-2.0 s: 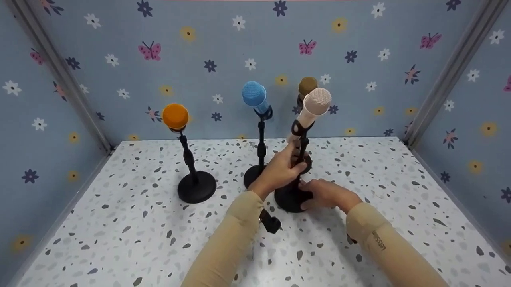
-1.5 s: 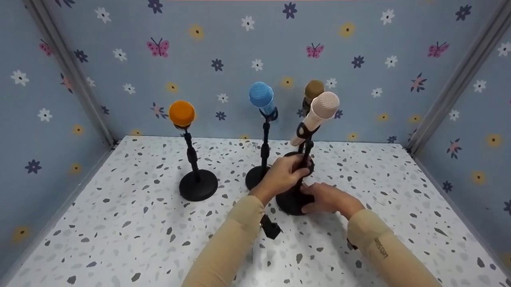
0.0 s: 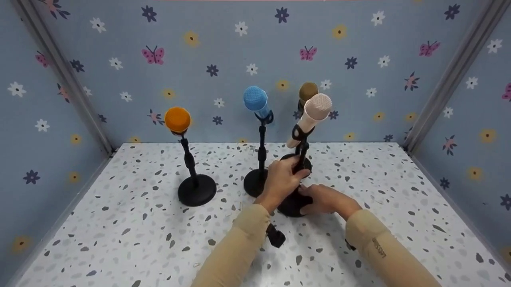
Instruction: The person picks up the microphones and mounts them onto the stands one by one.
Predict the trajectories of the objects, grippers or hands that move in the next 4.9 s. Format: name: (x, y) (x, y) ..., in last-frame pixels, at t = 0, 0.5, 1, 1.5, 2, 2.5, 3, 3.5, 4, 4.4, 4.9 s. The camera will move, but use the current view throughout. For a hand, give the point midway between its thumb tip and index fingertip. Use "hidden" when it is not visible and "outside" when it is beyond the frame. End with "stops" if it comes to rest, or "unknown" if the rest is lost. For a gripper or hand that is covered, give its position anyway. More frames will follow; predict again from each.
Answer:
black stand with pale pink microphone: (303, 155) (303, 155) (303, 156) (305, 148) (305, 146) stops
left hand: (302, 164) (299, 163) (302, 161) (303, 150) (301, 146) stops
right hand: (293, 198) (293, 198) (294, 197) (294, 197) (294, 197) (295, 197) (294, 197) (294, 197) (294, 197) (294, 196) (293, 172)

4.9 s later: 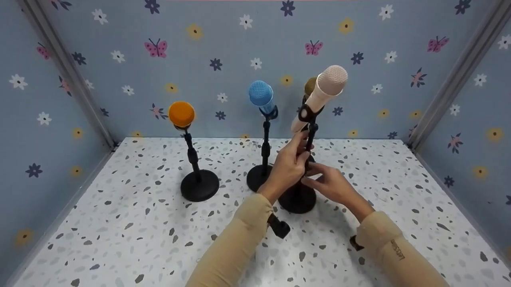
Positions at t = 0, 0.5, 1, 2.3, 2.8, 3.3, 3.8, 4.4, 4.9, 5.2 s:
black stand with pale pink microphone: (310, 140) (311, 140) (311, 141) (312, 141) (312, 140) (311, 140) (310, 141) (311, 140) (311, 140) (323, 141)
left hand: (304, 139) (304, 139) (305, 140) (305, 140) (305, 141) (303, 141) (289, 170) (279, 196) (281, 197) (291, 197)
right hand: (296, 168) (296, 163) (295, 162) (296, 161) (295, 161) (293, 163) (297, 182) (296, 200) (297, 200) (309, 201)

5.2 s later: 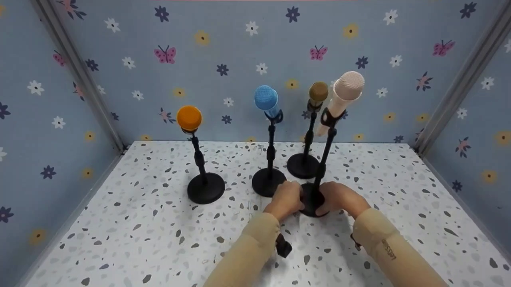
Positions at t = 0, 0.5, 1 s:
black stand with pale pink microphone: (328, 144) (364, 142) (374, 139)
left hand: (296, 200) (323, 195) (332, 191)
right hand: (314, 204) (339, 198) (346, 190)

